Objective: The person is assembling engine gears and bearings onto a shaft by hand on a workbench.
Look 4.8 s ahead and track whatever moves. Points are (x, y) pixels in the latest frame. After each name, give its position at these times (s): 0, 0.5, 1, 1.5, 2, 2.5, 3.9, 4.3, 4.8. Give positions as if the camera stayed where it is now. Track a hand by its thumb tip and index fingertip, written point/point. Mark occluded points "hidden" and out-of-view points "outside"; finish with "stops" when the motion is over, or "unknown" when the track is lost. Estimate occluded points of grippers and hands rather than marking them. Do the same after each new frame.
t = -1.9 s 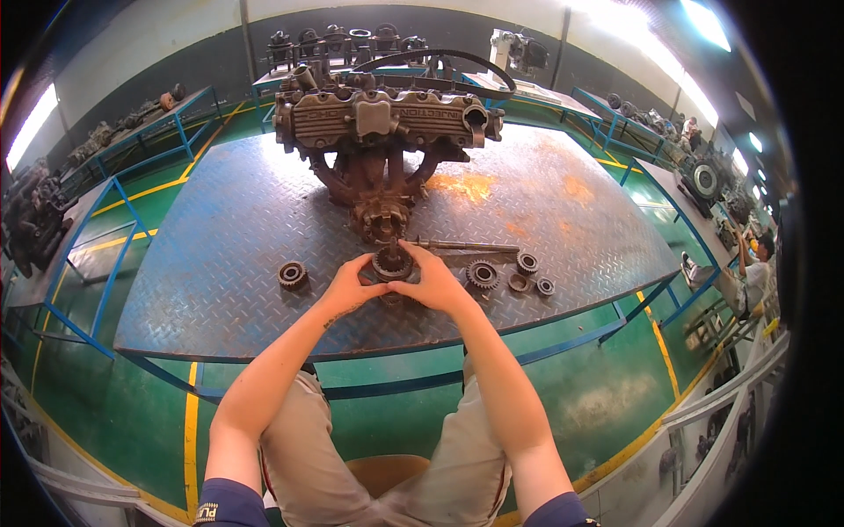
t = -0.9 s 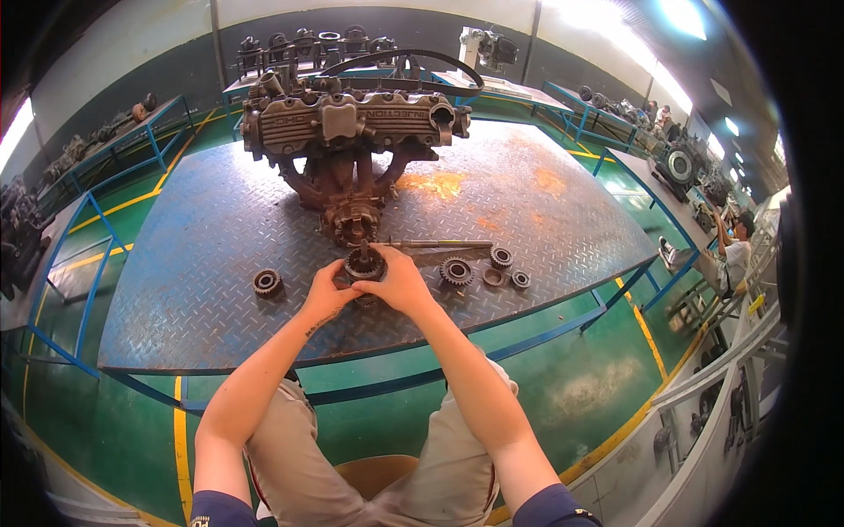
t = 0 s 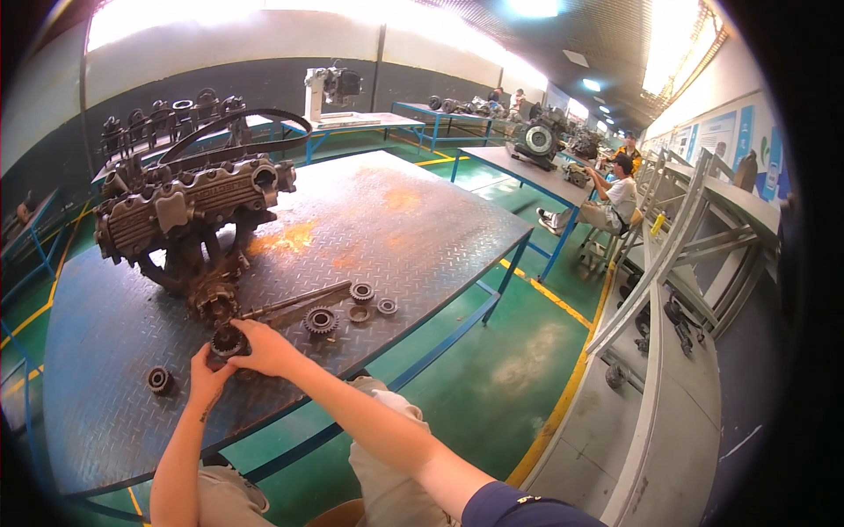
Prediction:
right hand: (234, 361)/(235, 319) (232, 360)/(240, 322) (236, 361)/(231, 314) (234, 360)/(232, 317) (232, 362)/(236, 320) (232, 366)/(240, 325) (240, 368)/(237, 336) stops

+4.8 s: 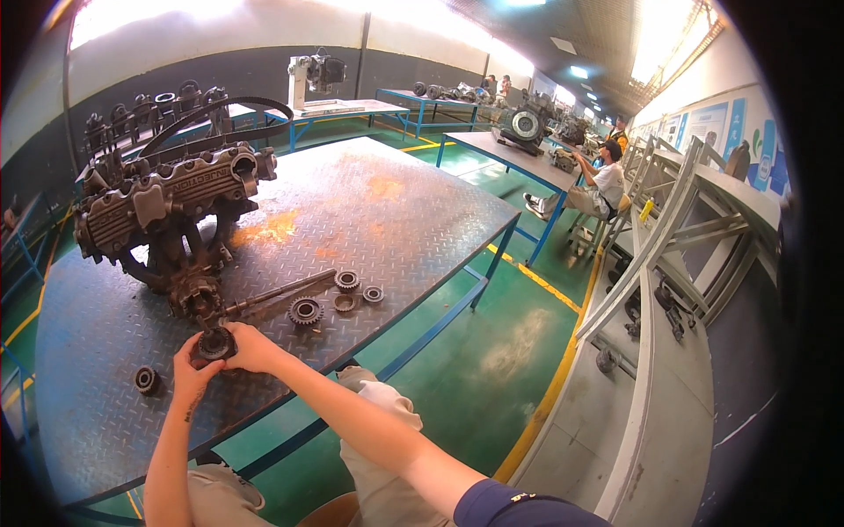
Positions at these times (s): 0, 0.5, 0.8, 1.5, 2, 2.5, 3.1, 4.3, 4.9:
dark helical gear: hidden hidden hidden (245, 344) (240, 333) (235, 311) (214, 314) (204, 320) (200, 321)
right hand: (225, 365)/(219, 333) (254, 367)/(245, 339) (254, 362)/(247, 343) (255, 369)/(249, 343) (245, 364)/(242, 331) (228, 330)/(241, 289) (205, 332)/(214, 286) (200, 347)/(198, 299) (195, 345)/(194, 299)

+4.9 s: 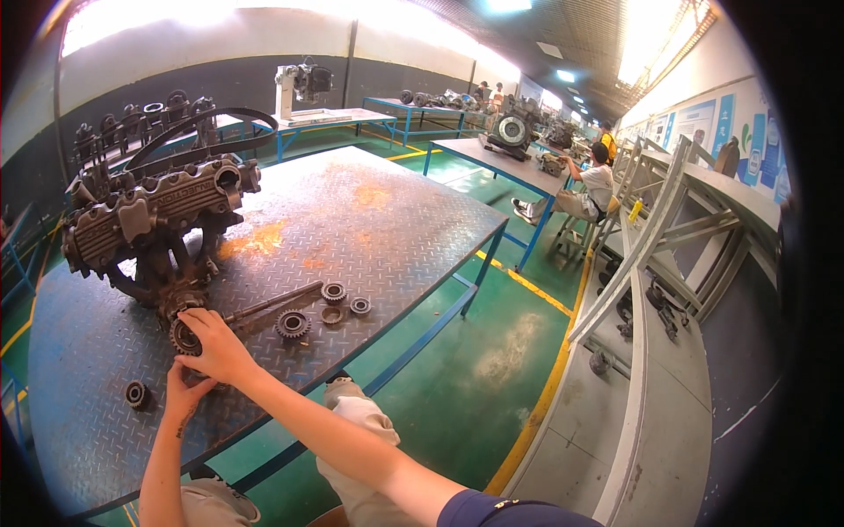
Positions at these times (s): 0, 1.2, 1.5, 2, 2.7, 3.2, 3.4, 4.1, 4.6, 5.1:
dark helical gear: (189, 335) (193, 347) stops
left hand: (213, 379)/(197, 357) (214, 378)/(200, 351) (214, 378)/(199, 351) (214, 378)/(200, 350) (202, 369)/(190, 346) (199, 367)/(192, 348) (198, 368)/(191, 350) stops
right hand: (184, 359)/(182, 313) (191, 368)/(190, 309) (191, 368)/(191, 313) (195, 370)/(191, 315) (202, 373)/(196, 327) (197, 370)/(195, 326) (196, 371)/(194, 328) (199, 355)/(206, 306) (266, 348)/(268, 329) (281, 329)/(286, 310)

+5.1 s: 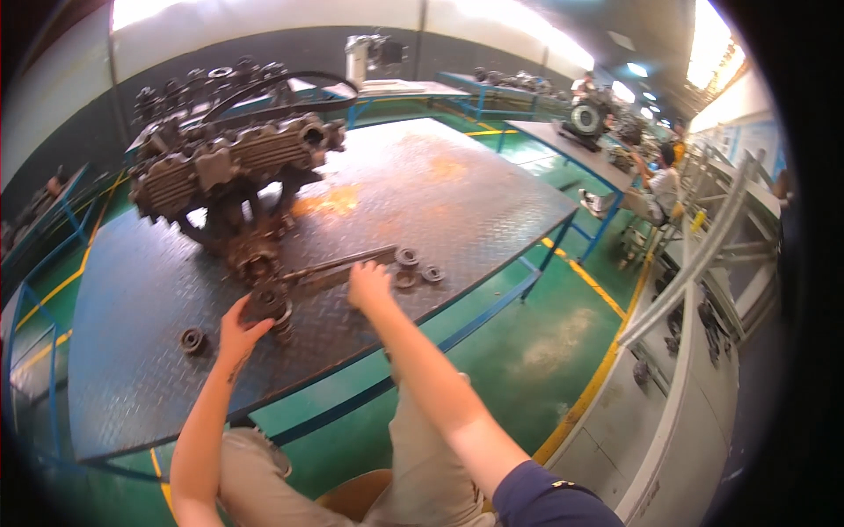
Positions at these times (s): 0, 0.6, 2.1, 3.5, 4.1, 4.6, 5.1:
large steel gear: (368, 283) (364, 283) (254, 283) (268, 287) stops
left hand: (270, 323)/(255, 295) (282, 320)/(266, 288) (274, 312)/(266, 291) (272, 307)/(250, 274) (262, 307)/(253, 276) (268, 307)/(249, 273) (269, 307)/(244, 268)
right hand: (353, 289)/(361, 270) (363, 297)/(373, 267) (266, 305)/(270, 244) (272, 312)/(280, 261) (272, 313)/(279, 265) (373, 270)/(384, 246) (404, 280)/(413, 271)

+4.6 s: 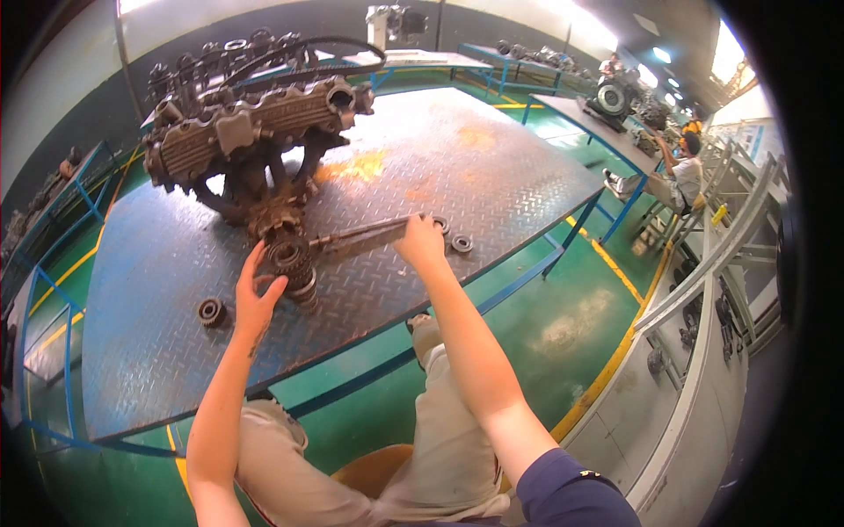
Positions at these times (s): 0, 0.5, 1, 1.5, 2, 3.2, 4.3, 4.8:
metal spacer sleeve: hidden hidden hidden (371, 239) (300, 248) (287, 254) stops
left hand: (283, 279)/(263, 243) (284, 279)/(258, 238) (289, 281)/(266, 241) (291, 279)/(270, 243) (293, 274)/(273, 244) (298, 274)/(272, 241) stops
right hand: (392, 240)/(403, 215) (423, 250)/(432, 241) (415, 250)/(428, 240) (361, 246)/(384, 240) (294, 262)/(306, 237) (284, 267)/(294, 239) (286, 272)/(289, 229) (287, 277)/(281, 246)

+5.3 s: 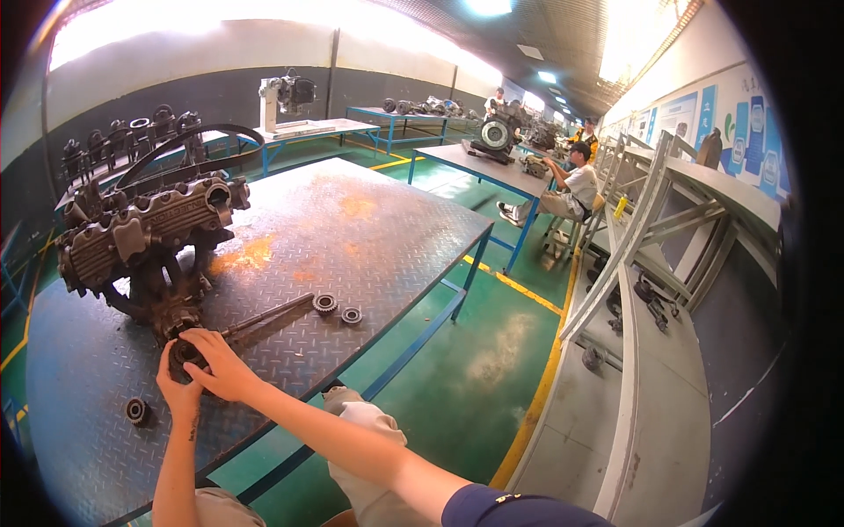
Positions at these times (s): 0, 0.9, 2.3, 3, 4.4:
small ball bearing: (351, 315) (351, 315) (358, 300) (203, 322) (190, 343)
right hand: (189, 367)/(182, 334) (191, 343)/(192, 317) (361, 301)/(367, 295) (216, 320)/(220, 282) (201, 357)/(193, 323)

